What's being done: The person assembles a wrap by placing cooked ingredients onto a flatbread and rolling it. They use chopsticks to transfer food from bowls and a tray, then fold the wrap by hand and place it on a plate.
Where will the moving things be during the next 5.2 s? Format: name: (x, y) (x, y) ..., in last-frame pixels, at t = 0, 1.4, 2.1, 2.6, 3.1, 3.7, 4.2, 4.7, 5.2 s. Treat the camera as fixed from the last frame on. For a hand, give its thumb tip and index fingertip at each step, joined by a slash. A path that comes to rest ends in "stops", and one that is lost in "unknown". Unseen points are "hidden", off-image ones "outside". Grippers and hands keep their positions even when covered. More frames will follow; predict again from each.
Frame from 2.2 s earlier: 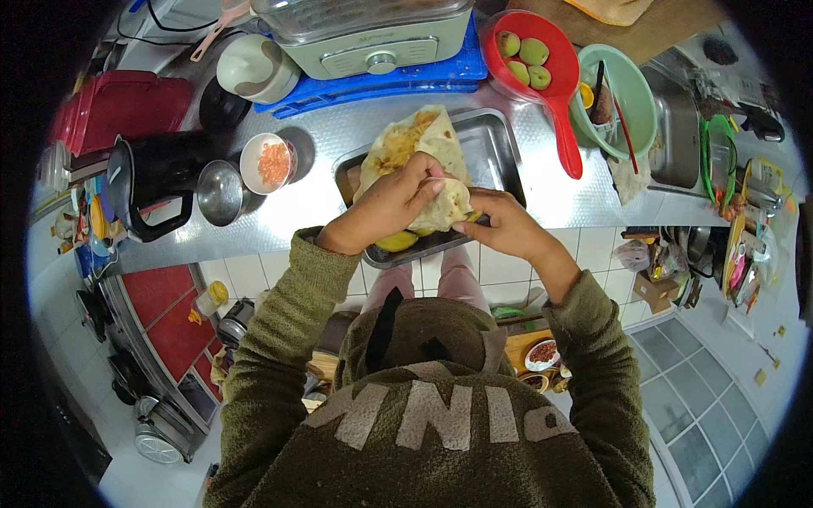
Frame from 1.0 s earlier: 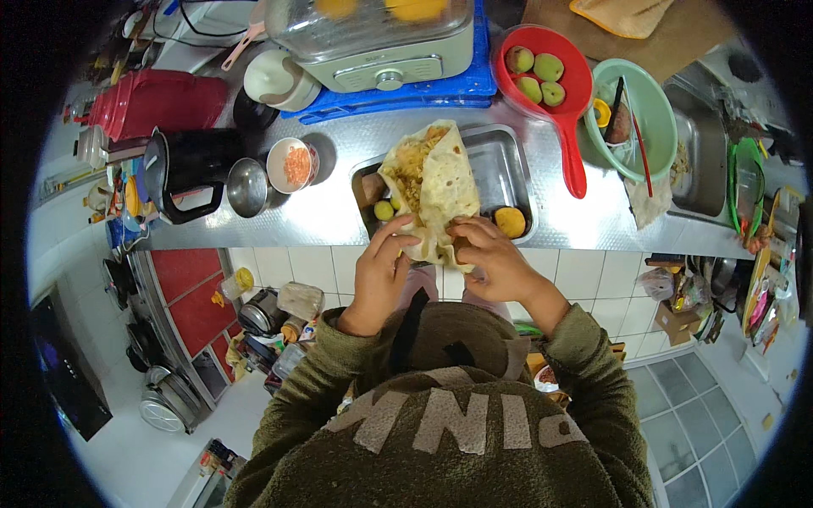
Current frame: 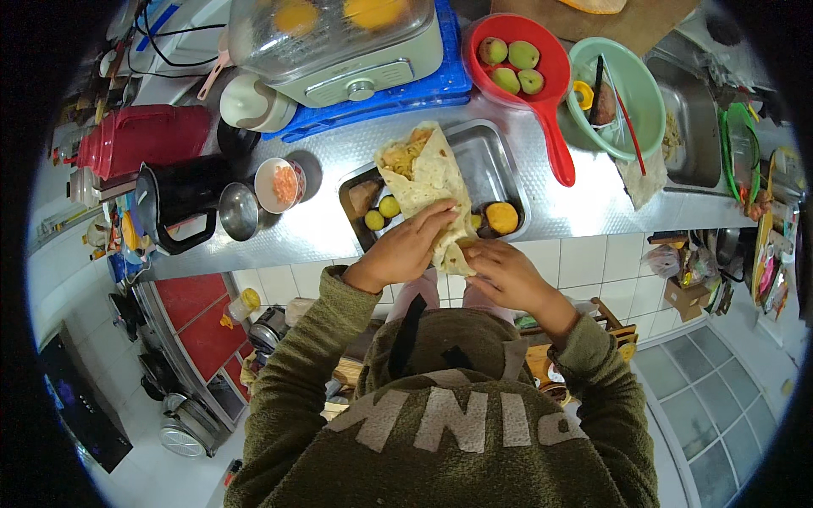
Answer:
filled flatbread wrap: (427, 188) (436, 203) (418, 172) (421, 173) (422, 171) (431, 173) (437, 177) (437, 177) (406, 152)
left hand: (430, 240)/(452, 212) (421, 243)/(457, 204) (438, 224)/(433, 186) (432, 196)/(424, 178) (421, 196)/(379, 177) (430, 198)/(404, 181) (433, 200)/(416, 187) (433, 196)/(405, 159) (393, 142)/(373, 99)
right hand: (470, 283)/(469, 266) (467, 293)/(474, 287) (435, 213)/(439, 198) (468, 190)/(481, 162) (435, 192)/(466, 159) (440, 195)/(455, 160) (438, 192)/(458, 148) (446, 188)/(464, 155) (429, 146)/(435, 101)

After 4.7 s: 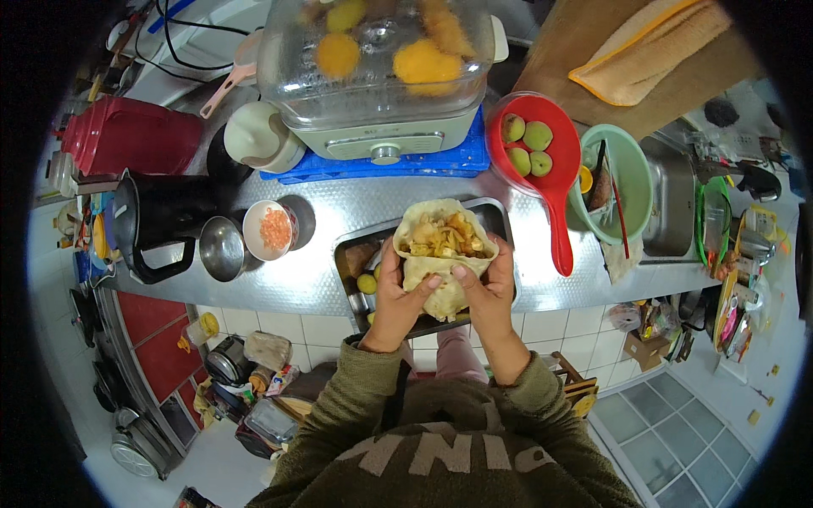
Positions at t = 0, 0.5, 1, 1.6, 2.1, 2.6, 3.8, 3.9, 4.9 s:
filled flatbread wrap: (443, 254) (440, 243) (457, 328) (447, 427) (482, 330) (505, 259) (612, 449) (614, 452) (598, 448)
left hand: (439, 273)/(412, 229) (433, 234)/(407, 174) (449, 319)/(421, 135) (416, 456)/(400, 185) (468, 345)/(443, 189) (570, 183)/(519, 103) (622, 439)/(628, 412) (621, 444)/(628, 419) (602, 449)/(607, 435)
right hand: (452, 267)/(472, 234) (470, 247)/(477, 195) (490, 420)/(618, 232) outside/(674, 323) (461, 380)/(594, 260) (568, 284)/(627, 163) (603, 465)/(630, 460) (602, 467)/(628, 464) (592, 450)/(596, 457)

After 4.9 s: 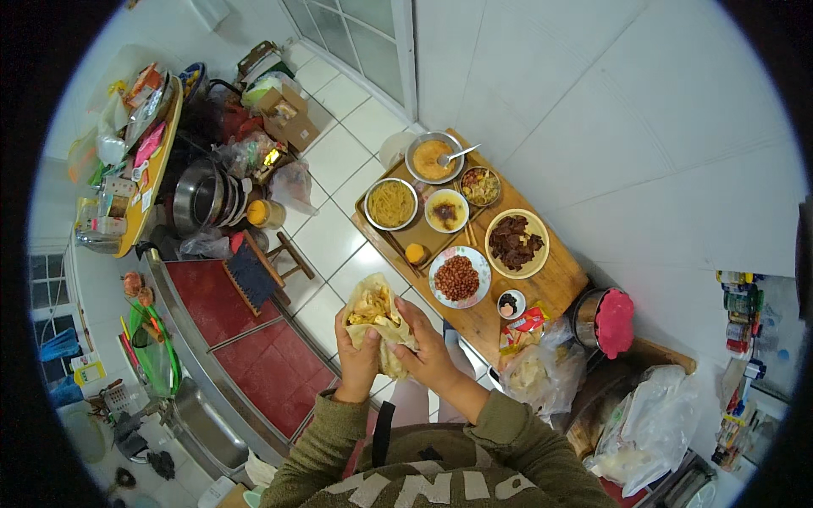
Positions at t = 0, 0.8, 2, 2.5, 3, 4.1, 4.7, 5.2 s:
filled flatbread wrap: (380, 324) (428, 283) (450, 286) (460, 282) (467, 274) (462, 270) (389, 333) (359, 410)
left hand: (373, 326)/(355, 301) (427, 286)/(411, 273) (449, 289)/(434, 279) (459, 285)/(445, 273) (468, 275)/(454, 265) (457, 288)/(435, 281) (385, 348)/(368, 344) (351, 425)/(343, 418)
right hand: (390, 345)/(398, 300) (436, 300)/(441, 268) (456, 303)/(462, 274) (466, 296)/(471, 273) (473, 281)/(477, 261) (482, 286)/(483, 261) (408, 337)/(399, 310) (373, 411)/(359, 381)

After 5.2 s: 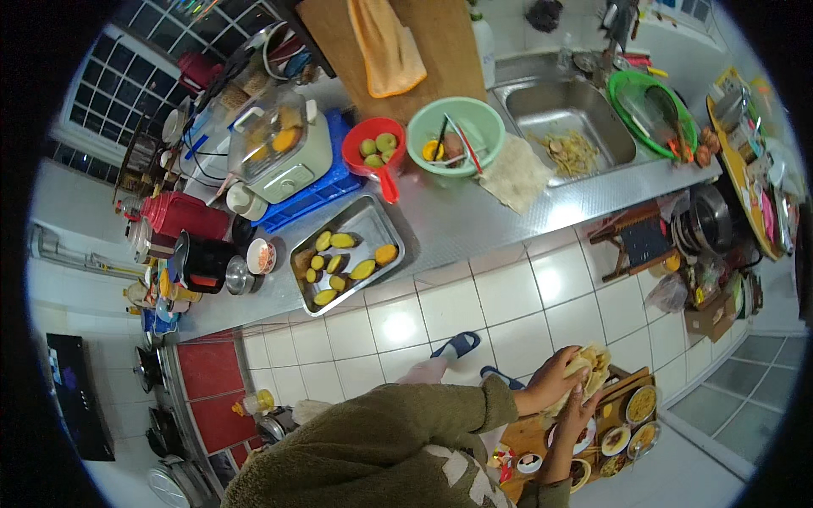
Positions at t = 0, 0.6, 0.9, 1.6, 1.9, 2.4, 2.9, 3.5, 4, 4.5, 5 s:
filled flatbread wrap: (583, 375) (572, 405) (583, 429) (589, 441) (574, 433) (572, 436) (572, 434) (570, 429) (569, 440) (579, 435) (561, 430)
left hand: (585, 370)/(577, 349) (575, 397)/(576, 375) (591, 427)/(594, 411) (593, 441)/(597, 428) (576, 432)/(580, 422) (578, 431)/(580, 424) (578, 432)/(579, 424) (575, 427)/(576, 422) (574, 437)/(578, 429) (579, 433)/(582, 422) (557, 428)/(558, 420)
right hand: (579, 389)/(596, 377) (568, 411)/(584, 402) (579, 438)/(597, 434) (584, 449)/(596, 451) (568, 439)/(576, 442) (570, 441)/(579, 444) (569, 440)/(580, 441) (568, 437)/(579, 436) (564, 445)/(573, 448) (577, 446)/(594, 436) (569, 434)/(576, 418)

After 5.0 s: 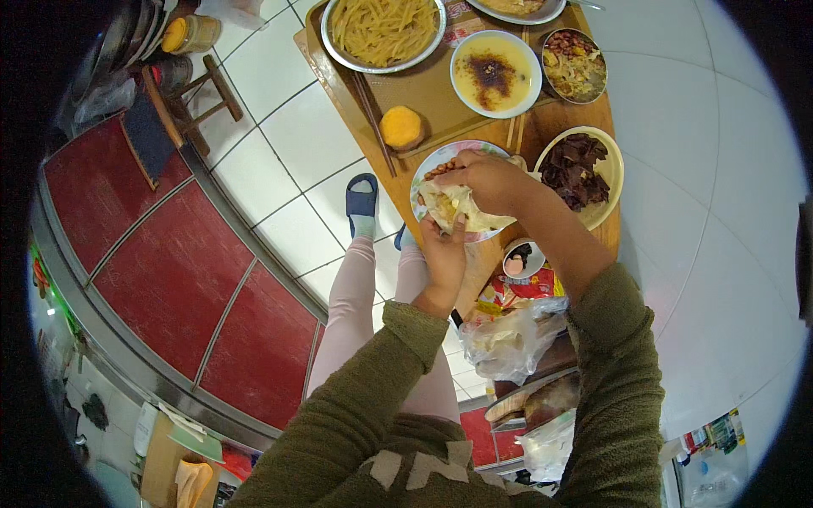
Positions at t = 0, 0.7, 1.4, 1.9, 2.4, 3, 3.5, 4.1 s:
floral plate of peanuts: (462, 190) (462, 190) (462, 190) (462, 190) (462, 190) (462, 190) (443, 196) (463, 191)
left hand: (459, 215)/(445, 207) (462, 231)/(429, 216) (354, 103)/(348, 99) (347, 53)/(364, 51) (396, 140)/(400, 93) (387, 162)/(412, 131) (386, 158)/(411, 132) (386, 159)/(403, 124)
right hand: (475, 193)/(439, 181) (491, 214)/(490, 168) (554, 121)/(552, 119) (503, 124)/(506, 118) (492, 160)/(501, 149) (503, 221)/(512, 207) (460, 246)/(465, 236) (480, 247)/(490, 236)

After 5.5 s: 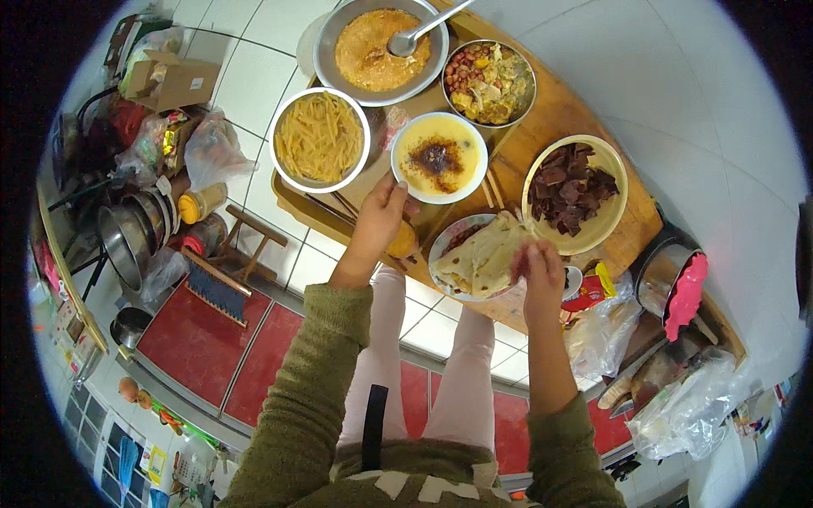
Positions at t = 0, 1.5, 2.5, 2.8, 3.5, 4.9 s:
filled flatbread wrap: (484, 257) (476, 254) (444, 246) (448, 249) (488, 265) (495, 267)
floral plate of peanuts: (475, 258) (468, 254) (438, 248) (441, 251) (480, 267) (492, 271)
orange sweet potato chunk: (403, 240) hidden hidden hidden (416, 259) (485, 334)
left hand: (403, 184)/(410, 177) (399, 244)/(408, 220) (357, 228)/(359, 209) (361, 229)/(363, 208) (420, 266)/(416, 240) (489, 341)/(496, 305)
right hand: (533, 246)/(524, 248) (502, 284)/(499, 270) (473, 279)/(469, 264) (478, 281)/(475, 267) (510, 294)/(507, 282) (496, 339)/(484, 323)

